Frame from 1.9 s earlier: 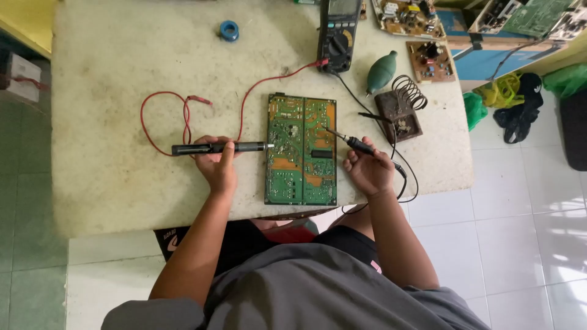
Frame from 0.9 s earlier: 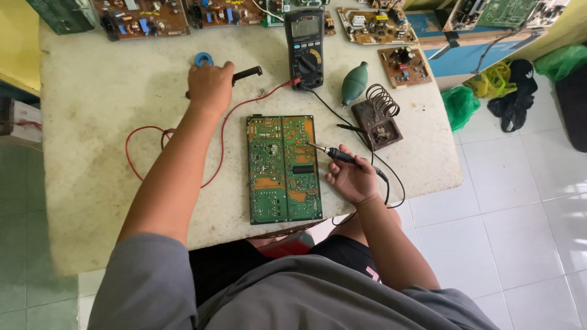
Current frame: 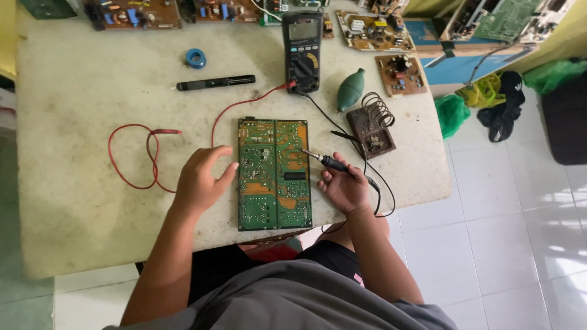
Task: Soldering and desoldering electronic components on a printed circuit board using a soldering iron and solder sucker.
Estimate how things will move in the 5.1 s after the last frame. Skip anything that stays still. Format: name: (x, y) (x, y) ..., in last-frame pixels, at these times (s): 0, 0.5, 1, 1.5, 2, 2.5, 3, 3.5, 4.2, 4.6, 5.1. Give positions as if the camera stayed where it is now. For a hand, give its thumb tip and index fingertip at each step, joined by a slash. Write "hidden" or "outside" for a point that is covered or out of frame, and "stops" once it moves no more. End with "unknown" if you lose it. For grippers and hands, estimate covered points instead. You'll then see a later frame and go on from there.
blue and yellow solder wire spool: (195, 59) (202, 52) (209, 53) (200, 100) (184, 224) (222, 202) (226, 207) (230, 209) (221, 200) (204, 212) (220, 220)
black-handled soldering iron: (336, 165) (338, 161) (340, 161) (339, 161) (339, 159) (328, 180) (315, 200) (325, 201) (324, 195) (325, 195) (306, 223)
left hand: (236, 163)/(231, 150) (204, 58)/(198, 41) (210, 57)/(201, 50) (192, 82)/(205, 83) (188, 224)/(186, 210) (236, 195)/(237, 196) (240, 203)/(241, 203) (247, 210)/(243, 211) (225, 205)/(218, 198) (208, 214)/(205, 204) (228, 223)/(226, 214)
right hand: (350, 168)/(336, 153) (351, 164)/(339, 152) (353, 162)/(338, 148) (354, 163)/(338, 150) (354, 162)/(341, 153) (331, 185)/(334, 179) (318, 204)/(318, 200) (325, 202)/(326, 199) (328, 197)/(327, 193) (329, 197)/(328, 193) (301, 224)/(304, 220)

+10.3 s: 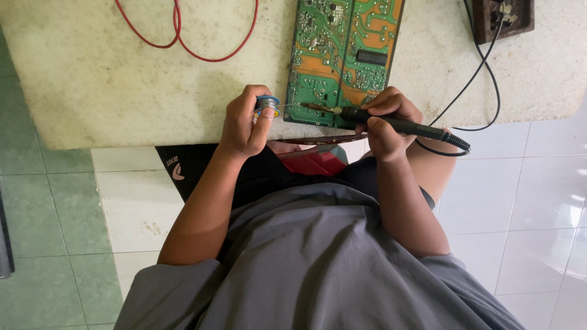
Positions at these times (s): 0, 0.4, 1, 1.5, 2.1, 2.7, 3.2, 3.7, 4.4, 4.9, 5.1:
blue and yellow solder wire spool: (267, 105) (267, 105) (266, 106) (265, 106) (256, 100) stops
black-handled soldering iron: (374, 119) (375, 120) (374, 119) (376, 118) (371, 114) (367, 115) stops
left hand: (269, 108)/(272, 101) (269, 108)/(272, 100) (269, 108)/(272, 101) (268, 108)/(271, 101) (257, 103)/(258, 94) (260, 102)/(260, 94) stops
right hand: (368, 119)/(373, 116) (367, 120)/(372, 117) (367, 119)/(373, 117) (369, 118)/(374, 118) (368, 113)/(374, 114) (359, 116)/(365, 116) (356, 116)/(362, 113) stops

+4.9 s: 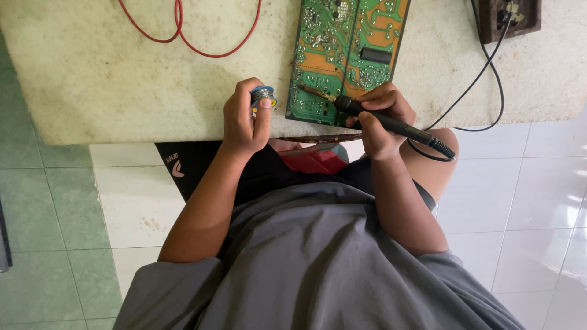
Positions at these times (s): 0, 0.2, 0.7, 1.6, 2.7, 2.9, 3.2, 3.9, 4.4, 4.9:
blue and yellow solder wire spool: (263, 96) (263, 96) (263, 96) (264, 96) (260, 97) (256, 90) (255, 81) (261, 84) stops
black-handled soldering iron: (367, 113) (367, 113) (367, 112) (367, 112) (380, 104) (385, 99) (374, 105) (372, 106) stops
left hand: (265, 100)/(265, 91) (265, 100)/(265, 91) (265, 99)/(265, 90) (265, 99)/(266, 90) (261, 100)/(262, 91) (257, 94)/(260, 83) (254, 85)/(257, 76) (261, 84)/(264, 77) stops
right hand: (358, 112)/(365, 111) (358, 113)/(365, 111) (359, 112)/(365, 111) (357, 113)/(364, 110) (377, 105)/(381, 102) (387, 100)/(391, 98) (370, 104)/(377, 104) (368, 104)/(374, 104) (363, 106)/(370, 104) (359, 106)/(365, 104)

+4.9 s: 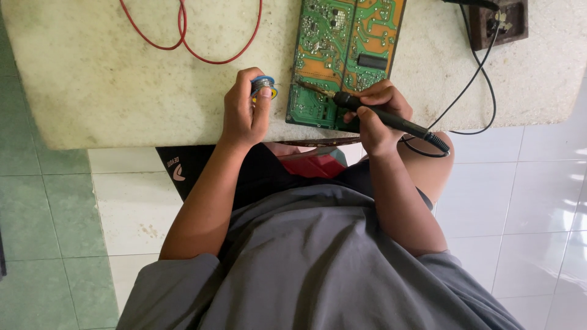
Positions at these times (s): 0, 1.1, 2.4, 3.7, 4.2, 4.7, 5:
blue and yellow solder wire spool: (263, 88) (262, 89) (254, 86) (274, 92) (279, 96) stops
black-handled soldering iron: (365, 107) (364, 108) (425, 95) (422, 97) (397, 103) (393, 107) (391, 107)
left hand: (264, 88)/(265, 80) (263, 88)/(264, 80) (251, 88)/(254, 79) (275, 93)/(280, 80) (284, 96)/(288, 85) stops
right hand: (356, 109)/(363, 107) (357, 108)/(363, 107) (432, 98)/(432, 92) (429, 101)/(428, 93) (403, 105)/(404, 101) (392, 107)/(397, 105) (389, 106)/(395, 105)

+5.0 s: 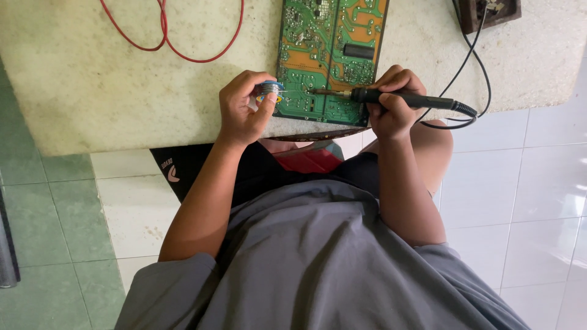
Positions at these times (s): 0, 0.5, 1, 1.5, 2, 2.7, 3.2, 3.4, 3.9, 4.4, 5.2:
blue and yellow solder wire spool: (269, 91) (269, 91) (270, 91) (270, 91) (269, 91) (246, 83) stops
black-handled soldering iron: (382, 97) (380, 97) (380, 97) (380, 97) (381, 97) (422, 82) (421, 80) stops
left hand: (273, 94)/(276, 79) (274, 94)/(277, 81) (274, 93)/(275, 80) (273, 93)/(276, 80) (273, 94)/(276, 80) (241, 81)/(247, 73) (244, 81)/(250, 73) stops
right hand: (379, 96)/(386, 95) (377, 97)/(383, 95) (377, 96)/(383, 94) (377, 97)/(383, 95) (378, 96)/(383, 94) (431, 86)/(429, 78) (429, 83)/(427, 74) (428, 81)/(426, 74) stops

